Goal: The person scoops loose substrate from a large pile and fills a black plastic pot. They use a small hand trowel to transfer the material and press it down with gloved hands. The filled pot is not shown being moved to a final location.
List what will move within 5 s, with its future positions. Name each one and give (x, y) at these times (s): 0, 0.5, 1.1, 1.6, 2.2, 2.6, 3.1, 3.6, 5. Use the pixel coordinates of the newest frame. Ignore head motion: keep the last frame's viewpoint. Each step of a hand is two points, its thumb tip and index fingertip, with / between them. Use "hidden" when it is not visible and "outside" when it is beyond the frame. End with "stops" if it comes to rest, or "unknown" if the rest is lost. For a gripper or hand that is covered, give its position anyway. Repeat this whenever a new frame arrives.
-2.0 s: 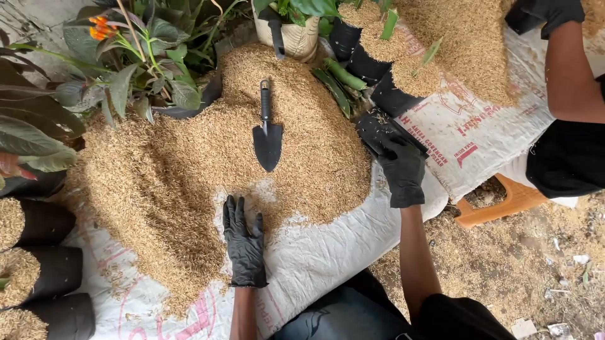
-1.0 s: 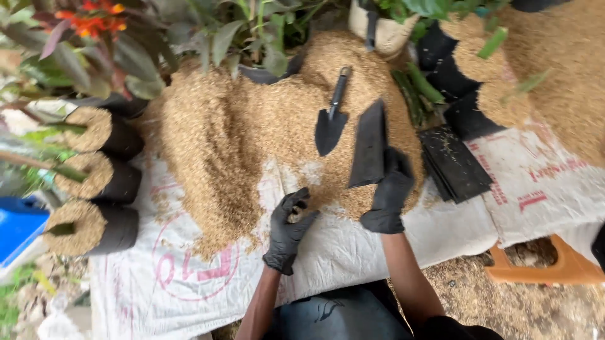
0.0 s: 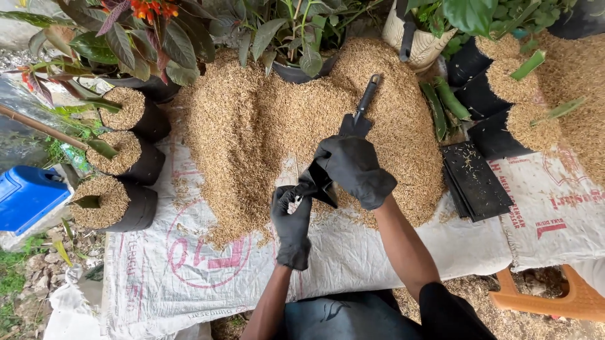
black plastic planter bag: (318, 182) (313, 189) (320, 172) (320, 173) (316, 167) (317, 167) (315, 169) (314, 170) (304, 166)
left hand: (312, 192)/(306, 189) (296, 178)/(287, 160) (296, 174)/(302, 181) (305, 171)/(306, 160) (304, 167)/(308, 152) (308, 167)/(311, 151) (299, 170)/(307, 153) (299, 163)/(304, 151) (293, 159)/(297, 147)
right hand: (313, 162)/(315, 156) (320, 172)/(323, 169) (342, 161)/(343, 156) (326, 170)/(335, 158) (312, 169)/(311, 166) (293, 162)/(293, 159) (293, 164)/(294, 162) (286, 164)/(287, 163) (292, 156)/(293, 154)

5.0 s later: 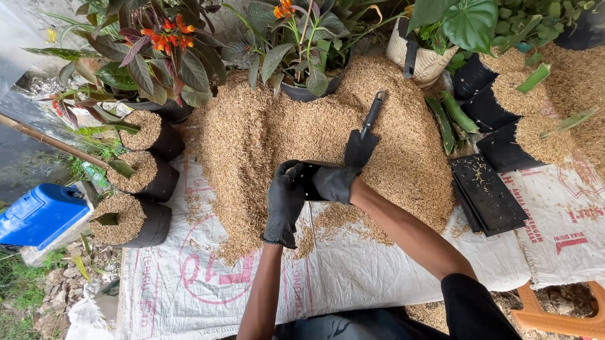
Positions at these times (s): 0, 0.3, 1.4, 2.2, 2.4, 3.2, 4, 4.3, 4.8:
black plastic planter bag: (313, 180) (322, 180) (331, 181) (334, 178) (334, 176) (334, 191) (330, 182) stops
black hand trowel: (365, 132) (365, 132) (424, 139) (364, 139) (373, 141) (374, 164) (349, 177) stops
left hand: (302, 174)/(305, 163) (310, 175)/(311, 164) (317, 188)/(318, 168) (318, 180)/(314, 162) (319, 181)/(316, 162) (315, 183)/(317, 159) (319, 174)/(312, 158) (311, 176)/(314, 155) (318, 175)/(314, 155)
right hand: (300, 171)/(302, 169) (321, 172)/(324, 166) (444, 122)/(448, 131) (378, 128)/(380, 131) (393, 130)/(393, 136) (398, 147)/(394, 152) (352, 167)/(358, 172) (350, 163)/(356, 169) (350, 163)/(355, 167)

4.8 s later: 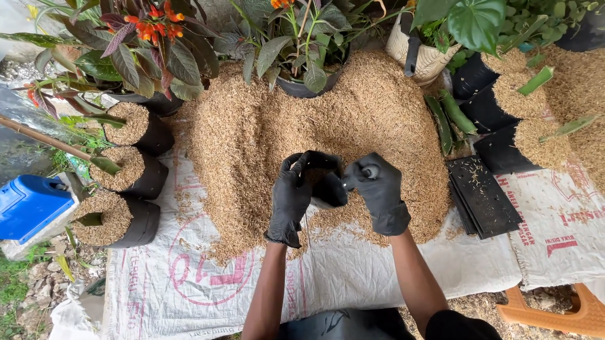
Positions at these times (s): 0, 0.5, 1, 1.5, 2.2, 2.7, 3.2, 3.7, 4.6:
black hand trowel: (344, 178) (334, 175) (339, 176) (337, 171) (331, 180) (329, 175) (332, 176) (335, 179) (379, 160)
left hand: (313, 175)/(308, 154) (302, 176)/(299, 156) (302, 171)/(302, 156) (303, 176)/(307, 162) (301, 174)/(297, 158) (302, 175)/(299, 155) (305, 179)/(302, 160) (303, 174)/(298, 157) (315, 195)/(278, 161)
right hand: (346, 163)/(352, 169) (334, 161)/(339, 164) (343, 162)/(349, 165) (341, 159)/(346, 164) (332, 168)/(337, 168) (327, 171)/(333, 168) (330, 174)/(333, 166) (333, 177)/(338, 171) (411, 151)/(410, 160)

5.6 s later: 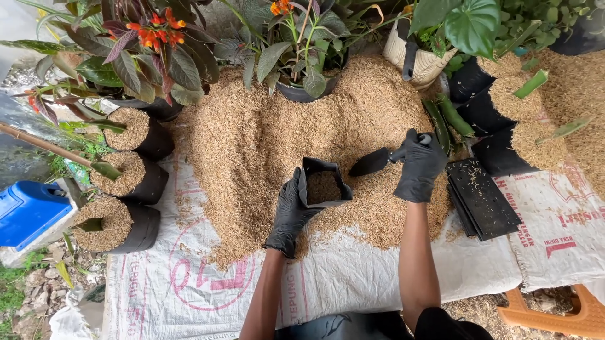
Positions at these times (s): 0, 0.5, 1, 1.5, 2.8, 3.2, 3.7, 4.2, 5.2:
black hand trowel: (390, 157) (352, 146) (336, 148) (348, 144) (333, 179) (348, 177) (342, 183) (333, 184) (329, 177)
left hand: (325, 202)/(306, 169) (321, 201)/(303, 169) (330, 199)/(310, 166) (328, 195)/(306, 169) (322, 200)/(306, 174) (321, 200)/(292, 168) (311, 180)/(313, 184) (298, 183)/(302, 174) (301, 179)/(298, 162)
right hand: (404, 127)/(403, 133) (367, 131)/(368, 135) (349, 137)/(349, 138) (373, 138)/(365, 138) (333, 172)/(341, 178) (351, 165)/(354, 175) (347, 170)/(354, 179) (336, 174)/(341, 175) (331, 173)/(333, 166)

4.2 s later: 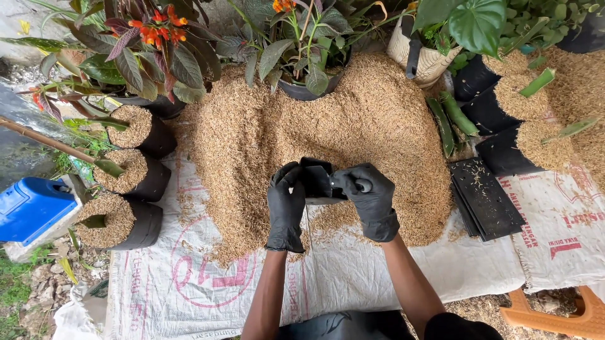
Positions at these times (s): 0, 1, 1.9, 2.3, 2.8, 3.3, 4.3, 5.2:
black hand trowel: (334, 182) (330, 175) (343, 182) (342, 178) (345, 175) (339, 180) (352, 177) (390, 141)
left hand: (299, 181)/(303, 172) (302, 177)/(300, 160) (304, 178)/(299, 160) (306, 173)/(302, 160) (305, 175)/(300, 160) (311, 174)/(307, 160) (331, 182)/(322, 163) (329, 199)/(300, 153)
right hand: (337, 172)/(342, 174) (332, 171)/(334, 165) (350, 171)/(355, 176) (349, 168)/(353, 173) (349, 167)/(355, 165) (343, 173)/(351, 172) (356, 168)/(361, 164) (403, 127)/(403, 134)

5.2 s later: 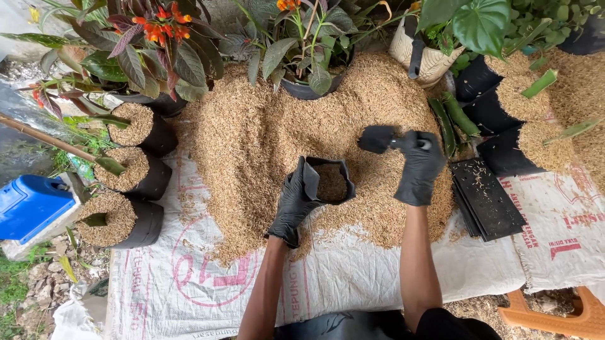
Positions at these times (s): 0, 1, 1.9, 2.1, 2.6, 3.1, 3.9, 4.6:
black hand trowel: (393, 142) (358, 147) (379, 171) (372, 177) (373, 182) (356, 178) (344, 180) (351, 178)
left hand: (331, 199)/(303, 153) (321, 193)/(298, 156) (313, 175)/(292, 155) (309, 177)/(293, 155) (302, 173)/(290, 151) (305, 181)/(294, 153) (310, 182)/(309, 164) (312, 179)/(314, 160)
right hand: (406, 128)/(406, 134) (380, 137)/(375, 137) (417, 159)/(407, 161) (405, 163)/(396, 165) (411, 169)/(400, 170) (373, 162)/(373, 166) (345, 164)/(352, 176) (360, 168)/(365, 177)

